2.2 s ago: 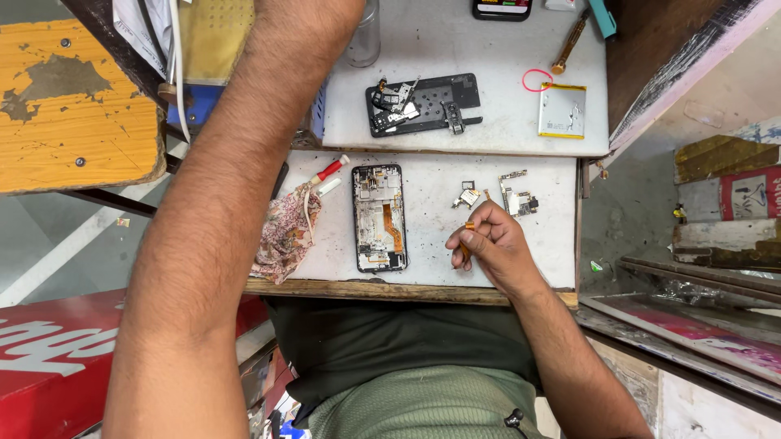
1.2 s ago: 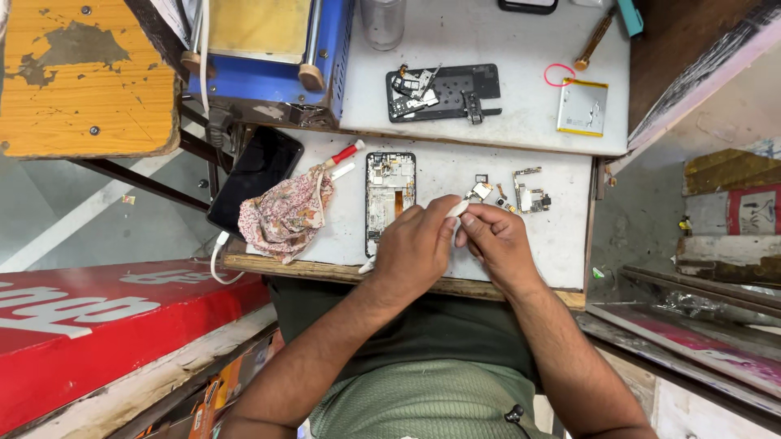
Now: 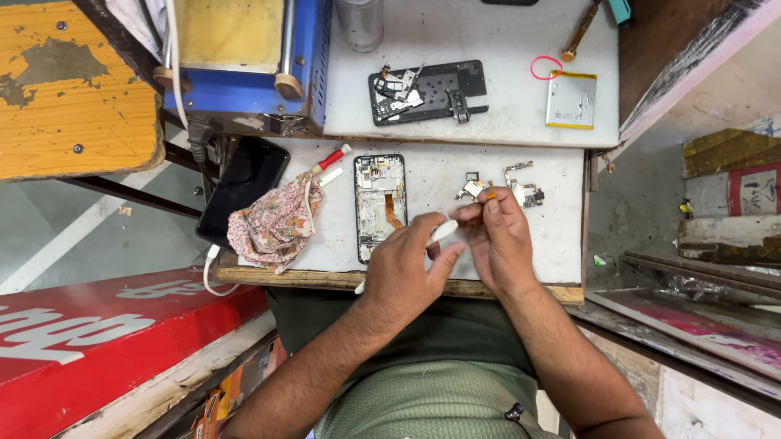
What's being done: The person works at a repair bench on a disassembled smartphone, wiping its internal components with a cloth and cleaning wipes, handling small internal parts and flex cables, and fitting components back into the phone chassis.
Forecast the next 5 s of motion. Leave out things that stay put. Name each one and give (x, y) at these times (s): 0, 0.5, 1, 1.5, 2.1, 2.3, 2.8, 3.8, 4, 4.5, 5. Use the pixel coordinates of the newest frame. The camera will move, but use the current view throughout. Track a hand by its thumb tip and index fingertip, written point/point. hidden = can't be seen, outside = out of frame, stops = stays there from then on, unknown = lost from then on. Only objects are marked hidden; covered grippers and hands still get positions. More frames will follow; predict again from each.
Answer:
orange flex cable: (487, 196) (444, 226) (439, 236) (440, 248) (446, 233) (449, 231) (456, 226) (457, 225) (455, 218) (443, 252) (425, 311)
white cleaning wipe: (443, 230) (408, 234) (400, 232) (419, 238) (429, 245) (434, 236) (440, 232) (430, 42) (428, 6) (492, 4) hidden
left hand: (458, 250)/(443, 219) (427, 244)/(422, 235) (423, 242)/(419, 223) (429, 244)/(425, 224) (428, 248)/(422, 235) (433, 243)/(427, 229) (441, 240)/(433, 224) (500, 109)/(535, 79) (526, 28)/(551, 14) (422, 258)/(440, 229) (403, 278)/(405, 268)
right hand: (493, 202)/(481, 201) (449, 245)/(463, 210) (455, 246)/(451, 224) (448, 256)/(438, 233) (452, 241)/(437, 233) (450, 242)/(435, 232) (455, 235)/(441, 226) (460, 230)/(447, 223) (462, 228)/(451, 221) (461, 246)/(449, 272) (418, 259)/(413, 295)

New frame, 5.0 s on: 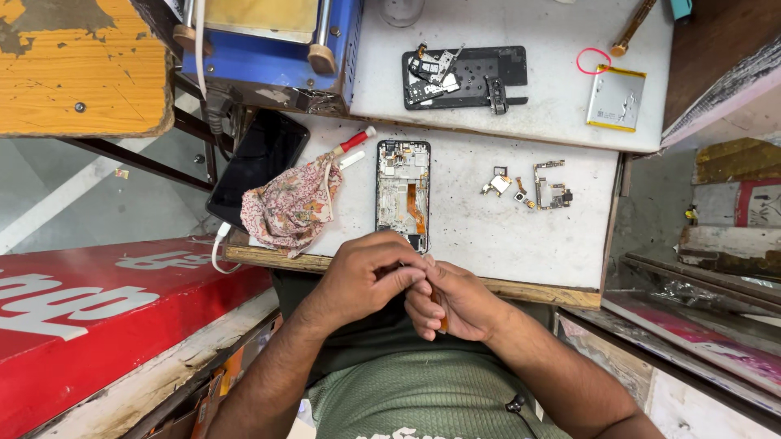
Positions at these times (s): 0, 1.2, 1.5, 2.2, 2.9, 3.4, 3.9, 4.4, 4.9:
orange flex cable: (439, 307) (403, 213) (406, 212) (405, 211) stops
left hand: (420, 273)/(423, 262) (400, 190)/(396, 184) (403, 189)/(397, 184) (407, 196)/(397, 183) (401, 182)/(399, 174) (401, 181)/(400, 180) (404, 184)/(401, 178) (403, 184)/(399, 181) (401, 184)/(398, 174)
right hand: (434, 253)/(426, 290) (436, 234)/(419, 210) (431, 241)/(417, 228) (433, 243)/(416, 230) (418, 245)/(417, 228) (421, 246)/(416, 229) (420, 244)/(412, 223) (417, 245)/(412, 225) (409, 252)/(414, 223)

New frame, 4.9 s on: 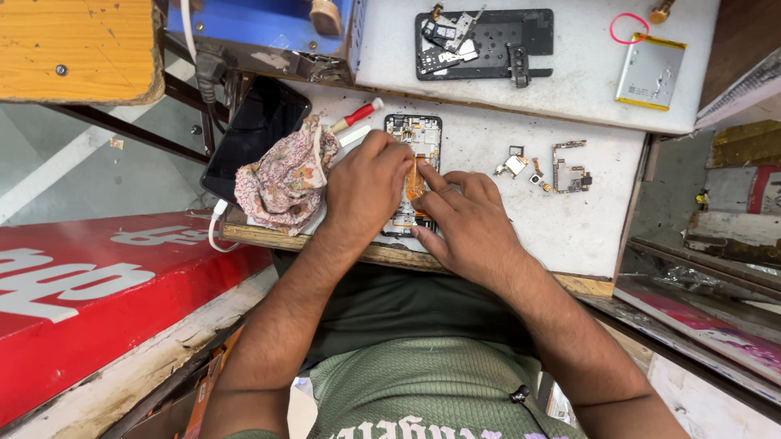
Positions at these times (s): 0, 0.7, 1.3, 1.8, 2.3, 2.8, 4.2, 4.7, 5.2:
left hand: (410, 163)/(408, 152) (408, 194)/(407, 175) (418, 203)/(410, 169) (413, 213)/(413, 182) (412, 220)/(414, 208) (418, 220)/(413, 211) (406, 195)/(405, 172) (411, 169)/(404, 162) (412, 167)/(404, 159)
right hand: (418, 235)/(423, 205) (432, 220)/(426, 208) (452, 210)/(431, 190) (445, 218)/(436, 202) (448, 214)/(424, 189) (449, 215)/(416, 191) (447, 216)/(419, 199) stops

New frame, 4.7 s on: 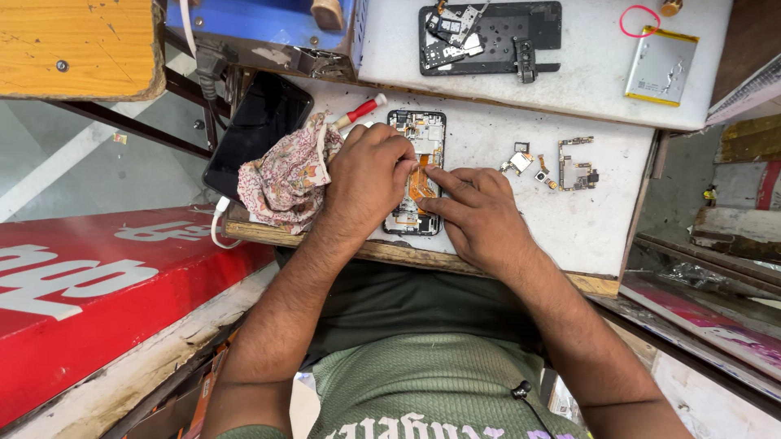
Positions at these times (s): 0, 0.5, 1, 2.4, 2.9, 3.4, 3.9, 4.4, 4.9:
pink floral cloth: (286, 176) (286, 176) (286, 176) (286, 176) (286, 176) (293, 163) (499, 297) outside outside
left hand: (413, 165)/(406, 159) (415, 163)/(407, 155) (415, 167)/(407, 150) (412, 194)/(416, 158) (408, 199)/(410, 172) (317, 199)/(299, 161) (475, 309)/(497, 296) (443, 264)/(457, 233) (409, 241)/(415, 226)
right hand: (447, 214)/(424, 203) (446, 216)/(422, 201) (448, 220)/(422, 204) (468, 211)/(451, 195) (712, 235)/(724, 238) (612, 200)/(581, 175) (579, 272)/(572, 223) (730, 60)/outside (543, 189)/(554, 157)

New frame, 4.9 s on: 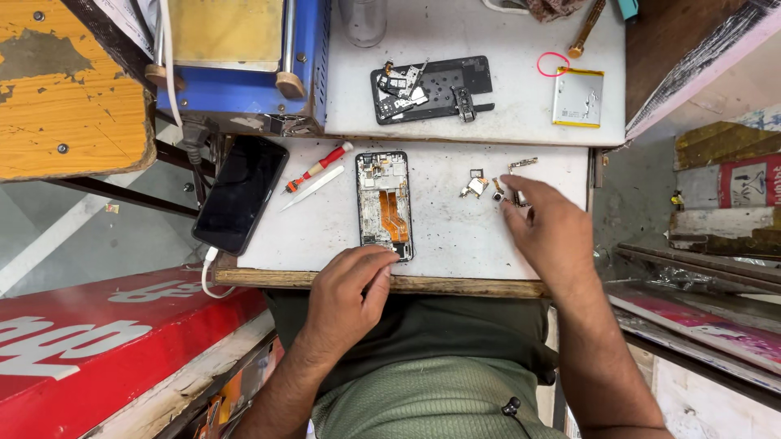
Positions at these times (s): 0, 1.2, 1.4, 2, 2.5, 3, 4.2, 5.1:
small silver phone module: (476, 187) (482, 195) (494, 200) (435, 235) (416, 270) (420, 270) (405, 280) (380, 268)
tiny square metal frame: (476, 173) (488, 178) (489, 178) (449, 178) stops
right hand: (504, 210)/(509, 181) (470, 201)/(485, 184) (494, 206)/(497, 189) (455, 242)/(450, 204) (435, 279)/(427, 234) (438, 278)/(433, 227) (415, 293)/(409, 238) (422, 292)/(415, 244)

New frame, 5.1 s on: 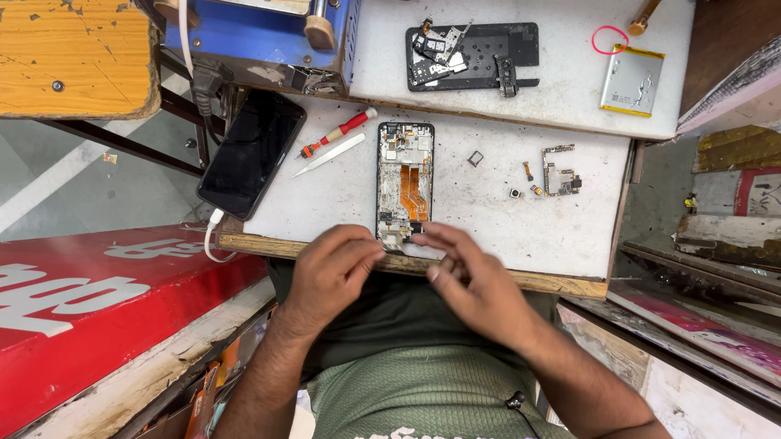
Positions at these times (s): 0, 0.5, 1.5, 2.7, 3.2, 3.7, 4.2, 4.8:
small silver phone module: (393, 248) (393, 247) (395, 244) (416, 242) (417, 243) (416, 241) (416, 233) (417, 232)
left hand: (385, 259)/(379, 250) (378, 249)/(373, 243) (389, 256)/(383, 252) (406, 254)/(405, 245) (401, 254)/(405, 247) (400, 247)/(404, 238) (406, 248)/(402, 229) (407, 245)/(395, 229)
right hand: (432, 276)/(430, 225) (408, 306)/(419, 232) (449, 264)/(446, 235) (438, 248)/(432, 230) (436, 253)/(432, 232) (434, 252)/(432, 232) (437, 248)/(432, 232) (431, 244)/(436, 231)

